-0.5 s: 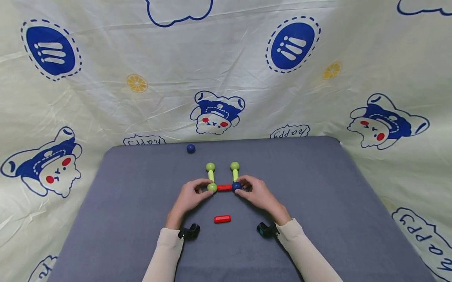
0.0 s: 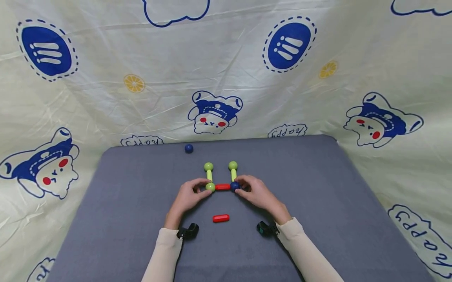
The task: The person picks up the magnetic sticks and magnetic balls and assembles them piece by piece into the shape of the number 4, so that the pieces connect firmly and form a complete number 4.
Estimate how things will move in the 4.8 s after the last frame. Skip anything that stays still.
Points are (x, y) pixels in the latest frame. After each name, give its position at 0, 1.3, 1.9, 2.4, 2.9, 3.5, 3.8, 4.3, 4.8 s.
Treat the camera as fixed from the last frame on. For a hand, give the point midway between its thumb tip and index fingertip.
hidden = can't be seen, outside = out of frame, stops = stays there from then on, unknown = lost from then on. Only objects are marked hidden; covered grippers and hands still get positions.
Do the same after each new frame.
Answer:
red magnetic stick: (221, 219) (221, 218) (224, 215) (237, 203) (242, 197) (241, 194) (240, 196) (236, 197) (235, 198)
right hand: (242, 185) (232, 213) (237, 213) (249, 202) (254, 198) (251, 197) (249, 199) (243, 200) (244, 187)

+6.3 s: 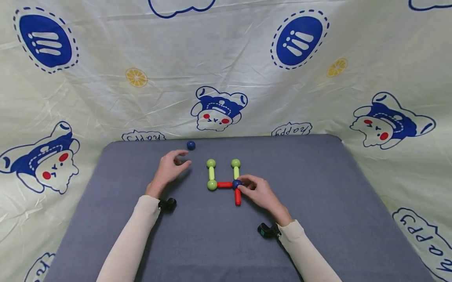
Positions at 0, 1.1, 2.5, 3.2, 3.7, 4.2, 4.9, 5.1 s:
blue magnetic ball: (191, 145) (191, 145) (201, 160) (225, 193) (229, 200) (232, 206) (236, 209) (237, 210)
left hand: (198, 157) (201, 144) (211, 160) (233, 191) (237, 199) (240, 205) (243, 209) (244, 208)

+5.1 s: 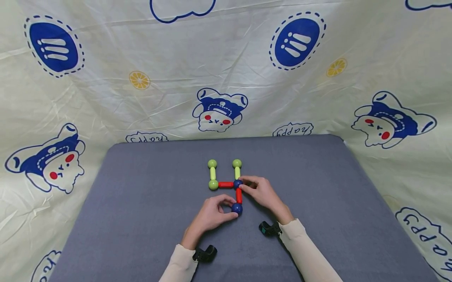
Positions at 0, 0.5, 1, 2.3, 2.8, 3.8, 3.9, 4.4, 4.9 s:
red magnetic stick: (239, 196) (239, 196) (239, 196) (235, 193) (228, 186) (231, 181) stops
blue magnetic ball: (237, 209) (239, 209) (239, 210) (235, 206) (225, 198) (231, 192) (233, 191) stops
green, red and blue magnetic stick-and-ball assembly: (226, 185) (226, 185) (226, 185) (224, 182) (220, 176) (220, 170) stops
left hand: (245, 208) (246, 208) (243, 204) (220, 178) (216, 173) (217, 166) stops
right hand: (247, 182) (247, 182) (247, 182) (244, 181) (240, 175) (237, 169) stops

